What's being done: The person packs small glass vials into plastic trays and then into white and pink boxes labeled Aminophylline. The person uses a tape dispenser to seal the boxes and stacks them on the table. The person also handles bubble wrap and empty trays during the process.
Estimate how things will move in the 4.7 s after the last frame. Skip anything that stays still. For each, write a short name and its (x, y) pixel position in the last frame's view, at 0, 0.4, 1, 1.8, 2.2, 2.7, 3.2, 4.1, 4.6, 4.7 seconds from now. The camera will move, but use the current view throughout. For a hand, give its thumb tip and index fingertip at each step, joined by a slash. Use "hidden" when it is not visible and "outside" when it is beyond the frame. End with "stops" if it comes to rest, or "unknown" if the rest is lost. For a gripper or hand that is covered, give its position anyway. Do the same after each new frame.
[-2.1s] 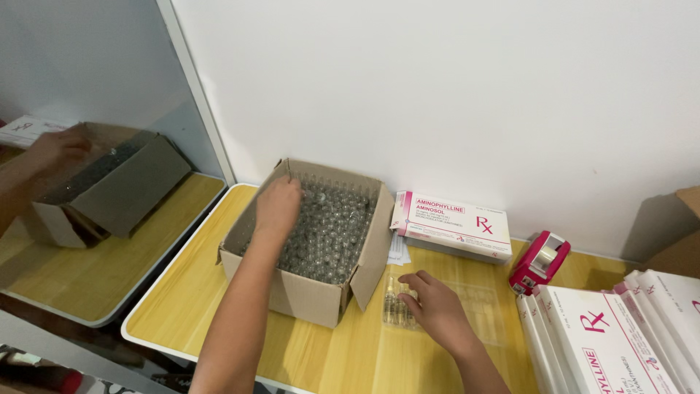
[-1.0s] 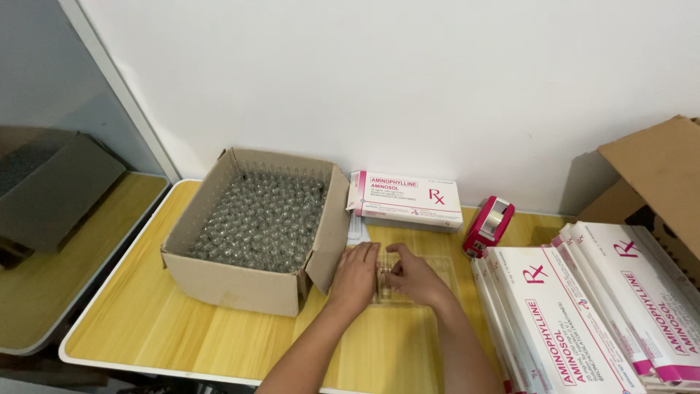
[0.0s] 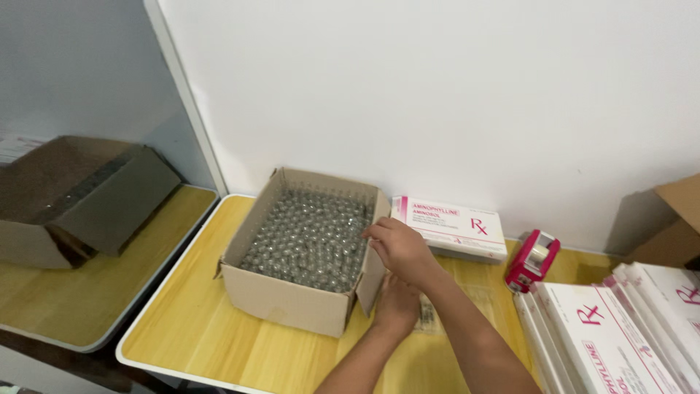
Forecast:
small glass vial: hidden (352, 226) (446, 287) (442, 312) hidden hidden hidden hidden (435, 315) (435, 315)
small glass vial: hidden hidden hidden hidden hidden hidden (332, 282) (374, 253) (447, 279) (443, 278)
left hand: (413, 286)/(420, 271) (414, 297)/(419, 281) (416, 290)/(420, 274) (420, 294)/(424, 276) (446, 313)/(428, 273) (463, 337)/(446, 280) (458, 329)/(449, 288) (460, 340)/(441, 287) (435, 285)/(443, 287) (437, 287)/(440, 282)
right hand: (373, 243)/(367, 236) (352, 219)/(351, 216) (454, 265)/(445, 257) (440, 308)/(436, 291) (432, 272)/(431, 259) (348, 287)/(345, 277) (341, 283)/(340, 280) (403, 224)/(401, 228) (467, 258)/(461, 258) (463, 265)/(457, 258)

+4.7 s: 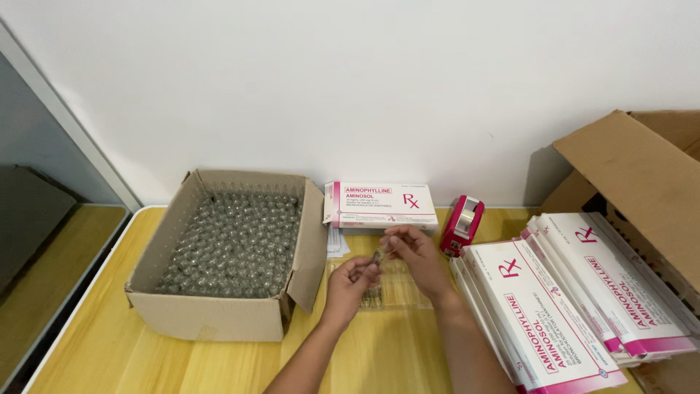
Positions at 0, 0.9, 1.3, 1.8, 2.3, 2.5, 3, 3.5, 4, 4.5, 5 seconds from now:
small glass vial: (377, 257) (384, 289) stops
small glass vial: hidden hidden hidden (257, 274) (397, 271) (389, 280) (397, 274) (391, 285) stops
small glass vial: hidden hidden hidden hidden hidden hidden hidden hidden hidden (242, 253) (394, 270)
left hand: (374, 267)/(377, 262) (383, 302)/(380, 278) (387, 295)/(381, 274) (382, 282)/(376, 275) (394, 302)/(375, 268) (401, 288)/(386, 262) (406, 307)/(382, 264) (396, 308)/(393, 292) (305, 261)/(307, 260) (244, 254)/(240, 253) (394, 236)/(386, 238)
right hand: (394, 241)/(388, 236) (387, 274)/(385, 263) (318, 252)/(314, 240) (267, 265)/(267, 262) (409, 246)/(405, 241) (400, 253)/(396, 249) (399, 253)/(396, 244) (390, 269)/(388, 257) (387, 266)/(386, 253) (382, 261)/(381, 250) (390, 257)/(386, 246)

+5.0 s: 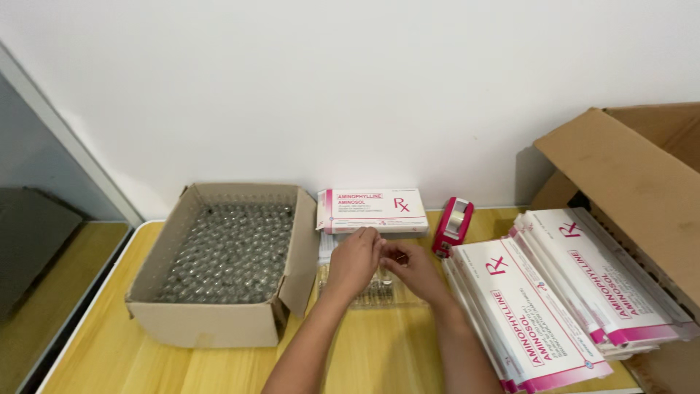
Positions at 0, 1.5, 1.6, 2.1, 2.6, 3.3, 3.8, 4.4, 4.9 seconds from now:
small glass vial: (385, 271) (398, 286) stops
small glass vial: hidden hidden (262, 272) (277, 255) (390, 272) (410, 286) stops
small glass vial: hidden hidden hidden hidden hidden hidden (259, 262) (291, 244) (400, 251)
left hand: (384, 238)/(377, 241) (287, 266)/(293, 256) (262, 276)/(262, 273) (270, 245)/(267, 245) (390, 256)/(385, 251) (396, 273)/(389, 253) (259, 272)/(260, 262) (287, 236)/(282, 235) (401, 246)/(388, 236)
right hand: (384, 259)/(380, 249) (392, 268)/(389, 254) (387, 267)/(385, 254) (394, 251)/(392, 243) (395, 266)/(393, 258) (422, 279)/(408, 253) (396, 267)/(394, 234) (384, 259)/(381, 244) (405, 251)/(406, 242)

